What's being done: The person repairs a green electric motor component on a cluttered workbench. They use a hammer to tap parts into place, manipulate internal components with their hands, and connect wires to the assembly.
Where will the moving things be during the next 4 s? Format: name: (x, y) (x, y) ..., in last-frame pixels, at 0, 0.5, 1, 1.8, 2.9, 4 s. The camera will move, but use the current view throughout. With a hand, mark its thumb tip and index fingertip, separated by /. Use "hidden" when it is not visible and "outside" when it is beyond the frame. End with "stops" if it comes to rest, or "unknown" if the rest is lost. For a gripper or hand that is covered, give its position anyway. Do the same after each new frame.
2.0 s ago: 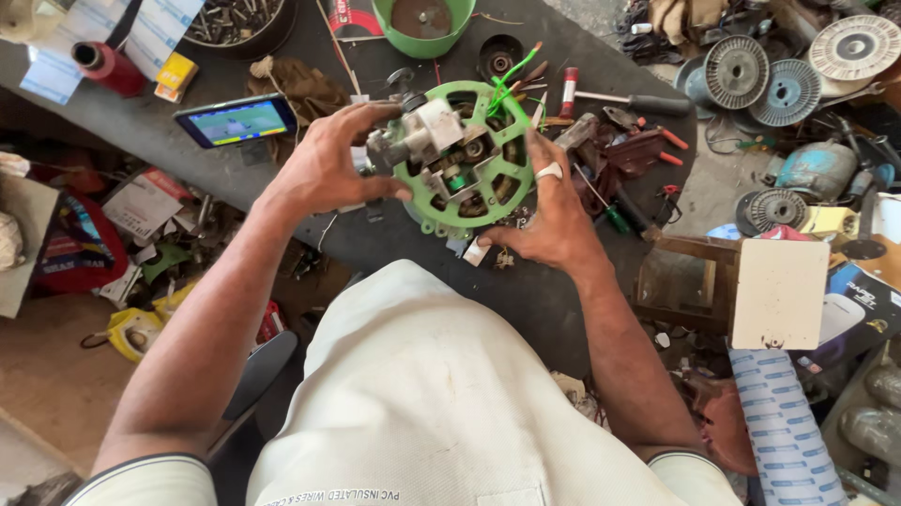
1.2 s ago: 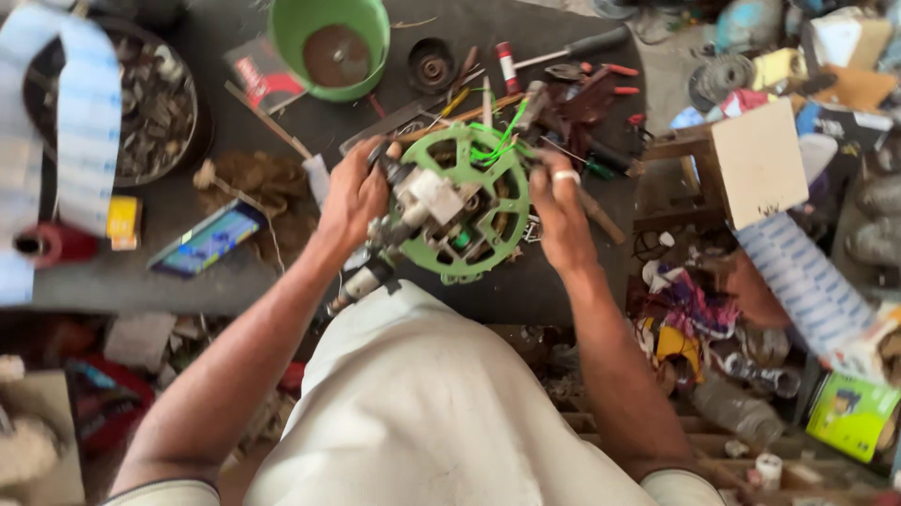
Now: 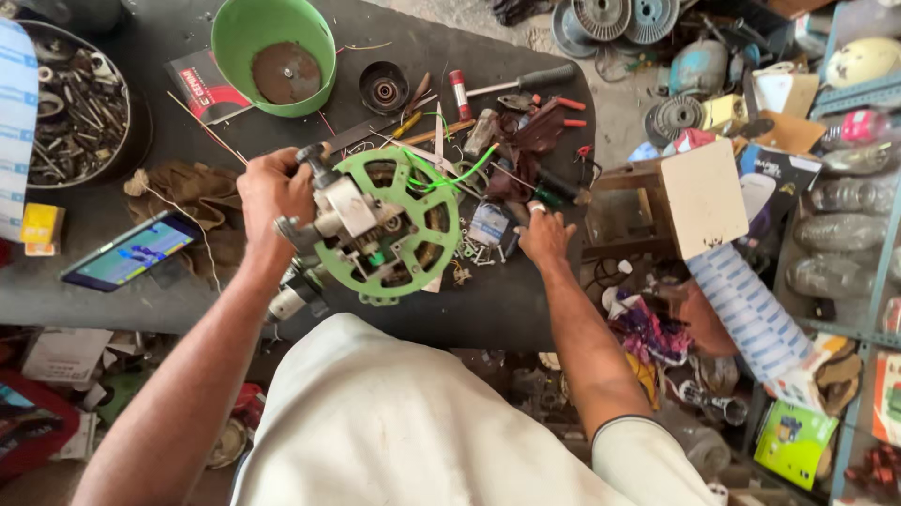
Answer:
green electric motor assembly: (380, 225) (380, 222) (378, 226) (376, 223) (370, 243) (386, 232)
wooden-handled hammer: (524, 215) (535, 267) (416, 269) (424, 252) (452, 341) (485, 302)
left hand: (316, 152)/(308, 160) (304, 165)/(299, 164) (310, 164)/(307, 161) (301, 168)/(295, 168) (337, 270)/(311, 194) (339, 240)/(341, 192)
right hand: (519, 231)/(531, 208) (554, 303)/(551, 254) (481, 287)/(449, 240) (474, 279)/(444, 233) (483, 366)/(471, 325) (484, 343)/(497, 298)

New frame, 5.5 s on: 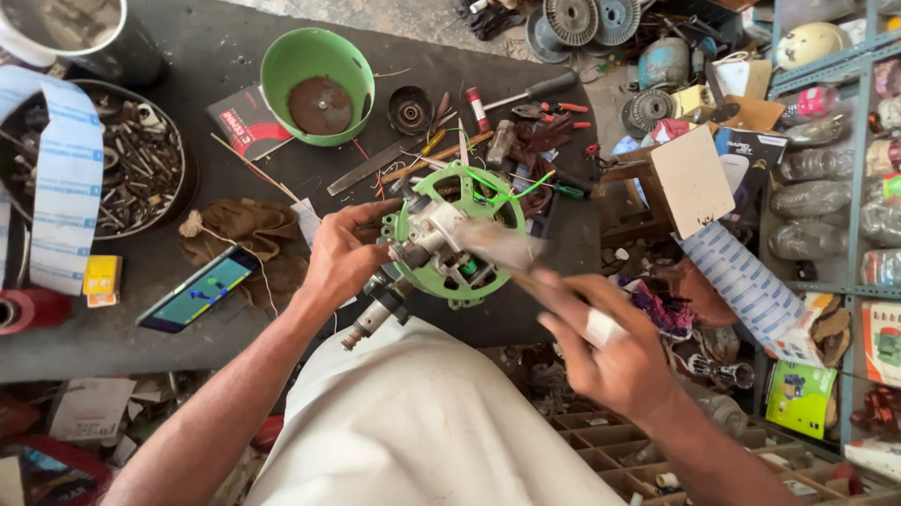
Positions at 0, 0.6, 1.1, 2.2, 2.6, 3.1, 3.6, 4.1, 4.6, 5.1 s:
green electric motor assembly: (453, 236) (439, 230) (419, 248) (432, 252) (446, 253) (435, 260) stops
wooden-handled hammer: (538, 282) (567, 238) (595, 242) (553, 228) stops
left hand: (402, 249)/(401, 201) (387, 245)/(386, 199) (352, 256)/(356, 219) (372, 254)/(384, 225) (392, 282)/(371, 234) (415, 405)/(408, 399) (430, 390)/(422, 373) (437, 375)/(430, 358) (501, 323)/(498, 310) (494, 318)/(493, 308)
right hand: (548, 321)/(539, 274) (559, 255)/(575, 230) (498, 234)/(479, 220) (548, 263)/(558, 236) (518, 256)/(516, 249) (507, 246)/(497, 234) (513, 255)/(507, 240) (498, 273)/(495, 259) (510, 324)/(510, 312) (514, 318)/(510, 301)

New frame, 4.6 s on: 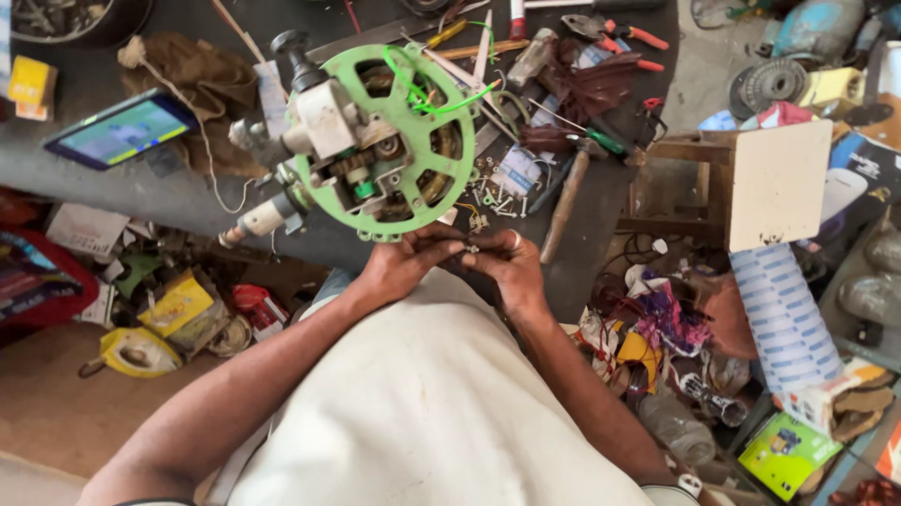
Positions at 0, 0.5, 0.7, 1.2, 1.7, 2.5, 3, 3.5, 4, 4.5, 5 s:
small metal bolt: (470, 249) (464, 242) (465, 234) (466, 230) (464, 233) (464, 222) (454, 233) (459, 231) (467, 225) (476, 175) (459, 171)
left hand: (455, 249)/(461, 236) (449, 240)/(455, 232) (451, 235)/(456, 228) (453, 230)/(458, 224) (451, 230)/(456, 224) (454, 228)/(460, 223) (450, 221)/(456, 214) (453, 218)/(463, 212) (456, 220)/(467, 220) (428, 238)/(434, 228) (372, 266)/(379, 260)
right hand: (469, 257)/(475, 244) (472, 248)/(475, 228) (476, 239)/(476, 226) (476, 234)/(473, 222) (470, 235)/(471, 222) (473, 230)/(472, 223) (466, 238)/(467, 230) (466, 240)/(469, 232) (472, 228)/(474, 221) (487, 180)/(493, 170) (461, 173)/(463, 163)

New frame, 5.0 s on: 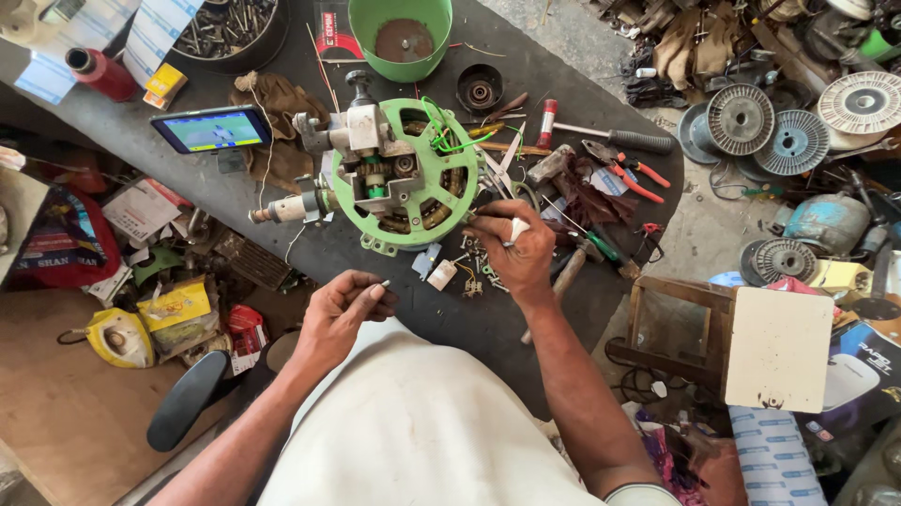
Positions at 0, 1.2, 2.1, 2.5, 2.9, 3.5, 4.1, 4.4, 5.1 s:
small metal bolt: (469, 221) (464, 210) (458, 269) (467, 245) (460, 216) (460, 219) (461, 216) hidden hidden
left hand: (376, 289)/(383, 287) (380, 302)/(388, 299) (451, 278)/(456, 275) (456, 288)/(445, 273) (448, 242)/(468, 215) stops
right hand: (470, 224)/(473, 215) (473, 219)/(471, 205) (465, 293)/(465, 268) (471, 257)/(468, 251) (466, 229)/(463, 221) (461, 230)/(461, 218) (474, 218)/(459, 215) (468, 223)/(458, 218) (472, 203)/(450, 214)

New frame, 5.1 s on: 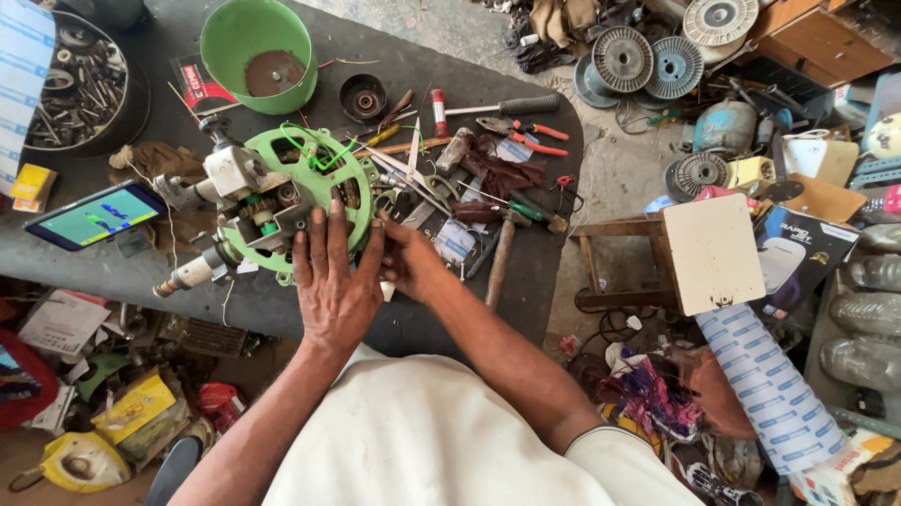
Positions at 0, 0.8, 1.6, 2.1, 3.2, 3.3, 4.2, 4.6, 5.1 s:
wooden-handled hammer: (500, 259) (500, 259) (500, 259) (500, 259) (500, 259) (500, 259) (516, 248) (417, 241) (379, 235)
left hand: (368, 261)/(377, 224) (368, 267)/(379, 223) (366, 271)/(379, 226) (371, 270)/(374, 229) (368, 278)/(374, 235) (364, 278)/(373, 236) (334, 276)/(313, 251) (327, 275)/(300, 253) (322, 278)/(295, 254)
right hand: (385, 212)/(367, 229) (401, 223)/(381, 232) (388, 214)/(383, 229) (396, 223)/(384, 228) (396, 225)/(394, 240) (397, 227)/(395, 243) (508, 261)/(531, 236) (447, 279)/(448, 232) (422, 273)/(421, 219)

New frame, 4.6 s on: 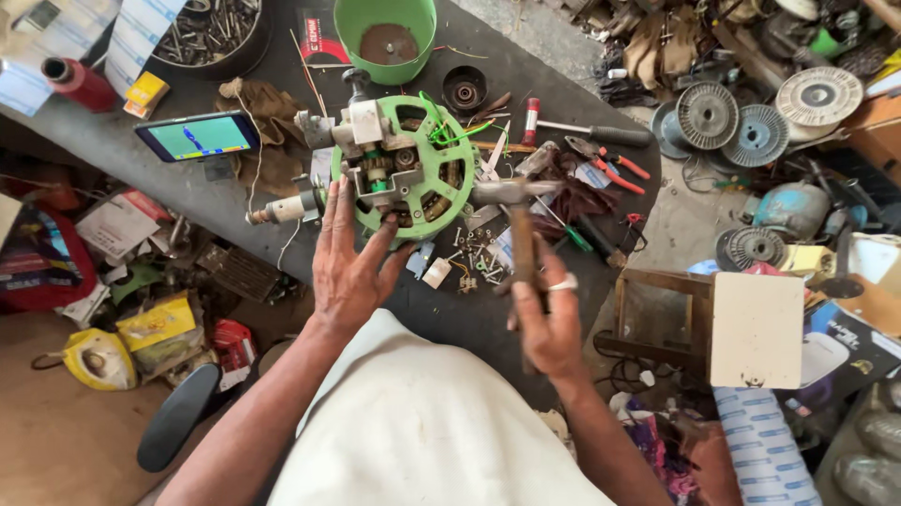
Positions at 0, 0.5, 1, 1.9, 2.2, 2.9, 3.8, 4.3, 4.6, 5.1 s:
green electric motor assembly: (398, 167) (394, 168) (395, 170) (398, 176) (399, 175) (383, 171) (391, 170) (393, 168) (371, 159) (386, 157)
wooden-handled hammer: (522, 242) (509, 226) (451, 240) (445, 210) (448, 206) (458, 249) (463, 247) (522, 252) (540, 260) (599, 212)
left hand: (407, 249)/(392, 221) (403, 250)/(389, 220) (401, 252)/(380, 219) (403, 253)/(390, 225) (402, 249)/(387, 222) (390, 249)/(385, 222) (398, 245)/(362, 210) (393, 245)/(370, 215) (391, 237)/(373, 215) (390, 219)/(379, 214)
right hand: (523, 286)/(535, 242) (509, 273)/(523, 222) (472, 288)/(472, 237) (477, 272)/(466, 209) (479, 262)/(466, 202) (466, 289)/(457, 245) (480, 289)/(476, 250) (515, 287)/(535, 247) (534, 290)/(557, 263) (574, 245)/(589, 234)

